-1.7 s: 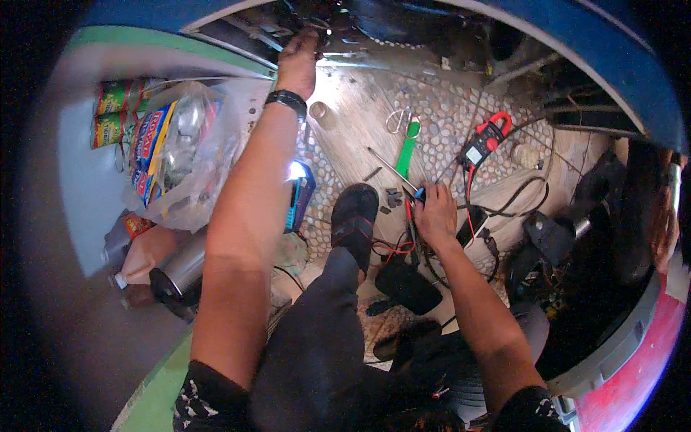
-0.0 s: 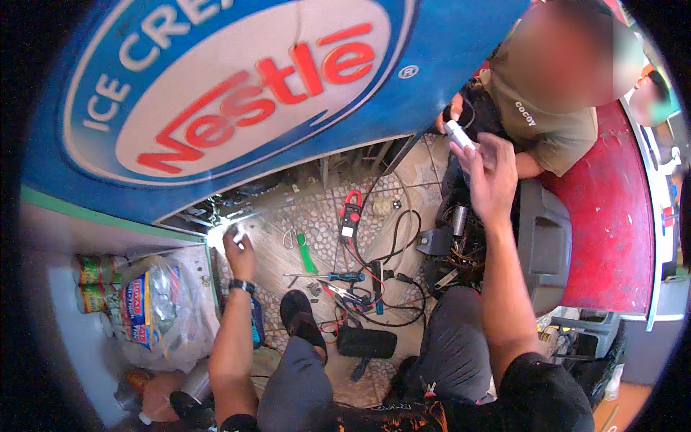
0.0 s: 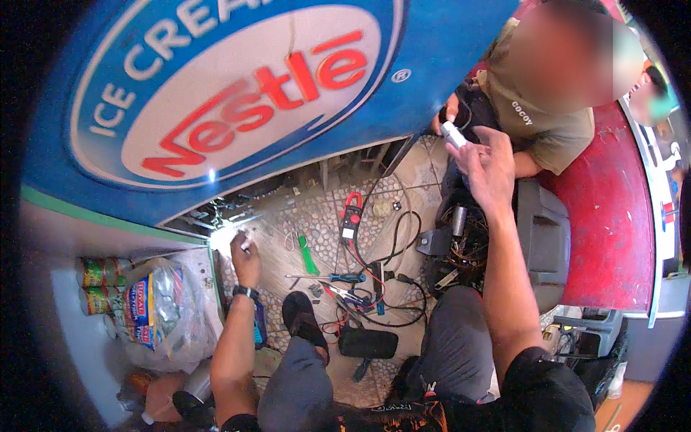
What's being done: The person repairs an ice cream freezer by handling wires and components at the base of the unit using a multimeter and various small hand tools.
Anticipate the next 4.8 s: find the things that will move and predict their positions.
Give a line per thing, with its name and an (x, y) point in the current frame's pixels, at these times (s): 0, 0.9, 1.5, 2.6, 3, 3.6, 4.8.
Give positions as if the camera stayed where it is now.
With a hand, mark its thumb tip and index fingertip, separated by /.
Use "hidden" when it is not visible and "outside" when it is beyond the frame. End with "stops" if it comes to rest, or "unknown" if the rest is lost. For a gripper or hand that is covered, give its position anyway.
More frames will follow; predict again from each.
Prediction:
silver cylindrical capacitor: (453, 134) (443, 257) (434, 291) (406, 294) hidden hidden (439, 296)
short black lead wires: hidden (422, 255) (425, 289) (402, 269) (435, 265) stops
left hand: (255, 243)/(248, 232) (423, 239)/(429, 229) (428, 303)/(423, 279) (398, 278)/(401, 272) (434, 277)/(430, 269) (438, 280)/(433, 274) (439, 291)/(439, 286)
right hand: (469, 150)/(478, 139) (444, 277)/(438, 249) (448, 291)/(437, 273) (411, 265)/(405, 259) (450, 277)/(447, 271) (449, 288)/(449, 282) (451, 281)/(447, 280)

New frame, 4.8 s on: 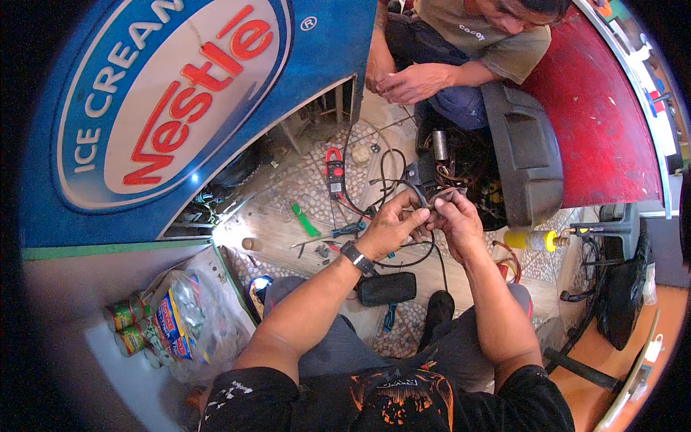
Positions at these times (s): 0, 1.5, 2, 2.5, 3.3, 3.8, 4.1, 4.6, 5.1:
silver cylindrical capacitor: (431, 219) (423, 209) (416, 226) (407, 228) hidden hidden hidden hidden hidden
short black lead wires: (416, 191) (414, 192) (391, 194) (378, 184) (323, 177) (299, 191) (323, 175) stops
black power cord with plug: (375, 149) (375, 149) (375, 149) (375, 149) (375, 149) (374, 152) (356, 142) (348, 155) (340, 170)
left hand: (427, 213)/(427, 209) (415, 198)/(415, 200) (386, 184)/(400, 186) (381, 185)/(391, 188) (333, 179)/(342, 182) (312, 197)/(324, 198) (334, 175)/(342, 175) (336, 177)/(346, 182) (337, 173)/(345, 174)
right hand: (438, 201)/(434, 201) (427, 204)/(427, 190) (413, 236)/(417, 214) (407, 240)/(409, 217) (392, 196)/(396, 181) (384, 157)/(383, 145) (377, 167)/(380, 150) (469, 209)/(469, 157) (363, 165)/(355, 157)

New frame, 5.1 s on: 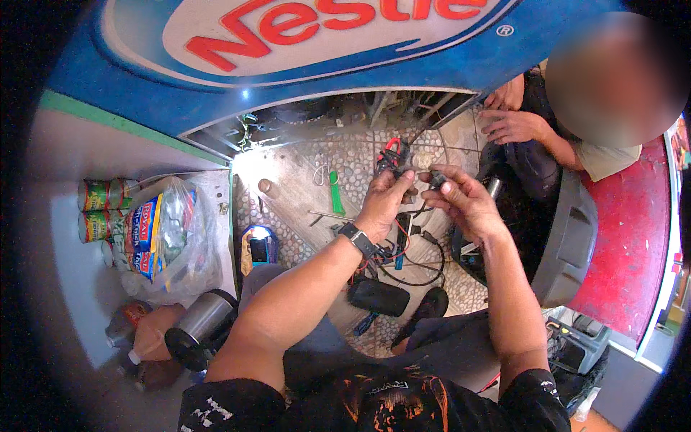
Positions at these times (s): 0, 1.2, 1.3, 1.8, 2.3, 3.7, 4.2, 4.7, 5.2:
short black lead wires: (393, 162) (378, 162) (381, 162) (397, 164) (403, 162) (378, 154) (396, 151) (416, 169) (409, 167)
black power cord with plug: (436, 179) (422, 195) (415, 231) stops
left hand: (410, 172)/(414, 176) (390, 170)/(391, 171) (392, 173)/(395, 171) (412, 185)/(417, 178) (418, 181)/(421, 186) (393, 162)/(396, 171) (395, 162)/(395, 170) (410, 183)/(421, 191) (410, 180)/(410, 176)
right hand: (445, 182)/(435, 167) (419, 199)/(426, 190) (432, 191)/(439, 181) (426, 191)/(427, 170) (424, 186)/(430, 186) (436, 182)/(438, 176) (435, 189)/(431, 172) (440, 163)/(437, 157) (417, 180)/(422, 160)

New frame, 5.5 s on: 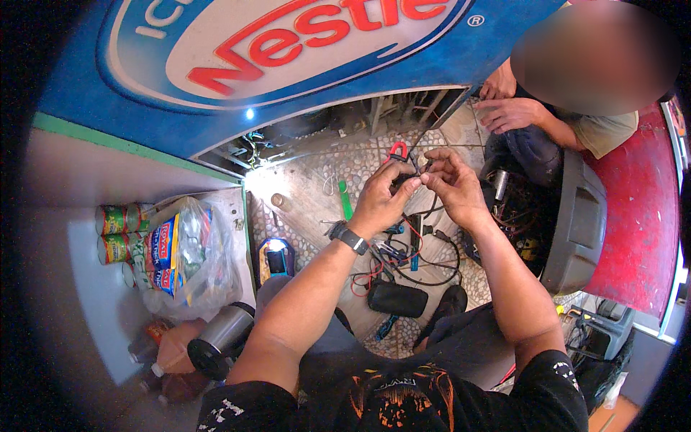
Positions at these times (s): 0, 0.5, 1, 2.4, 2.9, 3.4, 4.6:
silver cylindrical capacitor: hidden hidden (413, 177) (388, 203) (376, 204) (365, 214) (393, 199)
short black lead wires: (409, 171) (405, 161) (395, 160) (391, 168) (370, 180) (350, 180) (388, 162)
left hand: (416, 180)/(412, 174) (407, 167)/(407, 173) (401, 163)/(410, 172) (355, 142)/(368, 144) (342, 139)/(359, 143) (328, 137)/(344, 141) (361, 142)/(377, 152)
right hand: (423, 178)/(427, 157) (423, 177)/(429, 172) (427, 171)/(432, 171) (397, 200)/(381, 197) (378, 206)/(382, 201) (357, 222)/(370, 216) (383, 210)/(389, 204)

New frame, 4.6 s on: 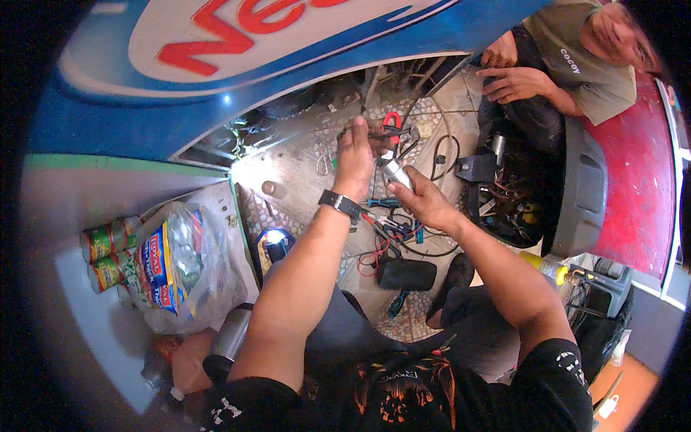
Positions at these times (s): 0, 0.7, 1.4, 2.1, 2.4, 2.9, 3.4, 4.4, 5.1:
silver cylindrical capacitor: (396, 174) (403, 181) (387, 160) hidden hidden hidden hidden hidden hidden
short black lead wires: (389, 135) (405, 136) (371, 122) (362, 122) (380, 128) (383, 126) (398, 130) (403, 135) (410, 136)
red multimeter probe: (373, 222) (371, 222) (370, 222) (368, 222) (376, 237) (368, 237) (384, 214) (425, 156) (397, 169)
black multimeter probe: hidden hidden hidden hidden hidden hidden hidden (447, 178) (437, 189)
black zippered pouch: (406, 274) (406, 274) (406, 274) (421, 271) (424, 289) (425, 277) stops
left hand: (359, 116)/(375, 125) (371, 124)/(386, 133) (377, 117)/(387, 122) (369, 119)/(377, 119) (390, 126)/(398, 129) (393, 124)/(405, 129) (411, 126)/(421, 145) (413, 140)/(416, 138) (414, 142)/(405, 120)
right hand: (388, 187)/(392, 179) (394, 190)/(397, 187) (386, 239)/(386, 230) (377, 266)/(376, 256) (398, 272)/(390, 265) (383, 253)/(386, 241) (388, 251)/(389, 243) (441, 181)/(446, 177) (430, 205)/(431, 190)

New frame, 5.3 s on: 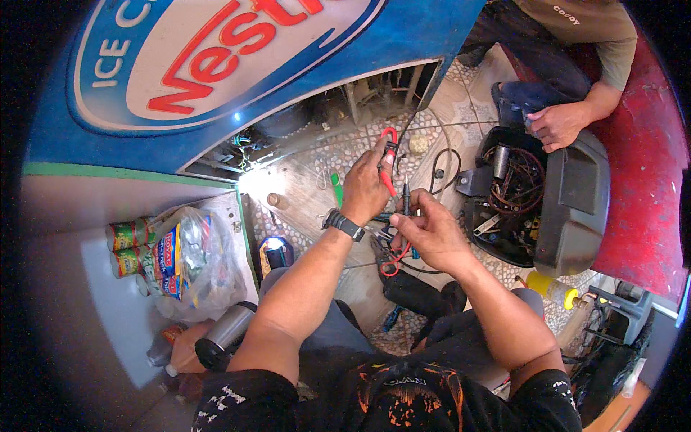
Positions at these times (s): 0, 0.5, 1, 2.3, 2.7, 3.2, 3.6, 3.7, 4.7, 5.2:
red multimeter probe: (388, 183) (389, 186) (389, 185) (390, 188) (396, 181) (390, 182) (403, 172) (399, 157) (388, 153) (386, 154)
black multimeter probe: (406, 202) (409, 203) (409, 202) (407, 200) (419, 192) (424, 188) (475, 168) (485, 169) (440, 174) (434, 176)
left hand: (390, 159)/(383, 135) (391, 162)/(385, 136) (389, 163)/(383, 135) (381, 176)/(389, 157) (385, 170)/(397, 144) (386, 175)/(396, 162) (387, 171)/(393, 160) (387, 165)/(390, 156) (398, 165)/(400, 162) (394, 164)/(395, 165)
right hand: (394, 220)/(403, 211) (396, 217)/(400, 215) (396, 216)/(400, 214) (395, 212)/(395, 210) (413, 193)/(407, 194) (425, 185)/(408, 187) (463, 170)/(457, 160) (493, 153)/(499, 134) (431, 177)/(426, 171) (424, 181)/(418, 171)

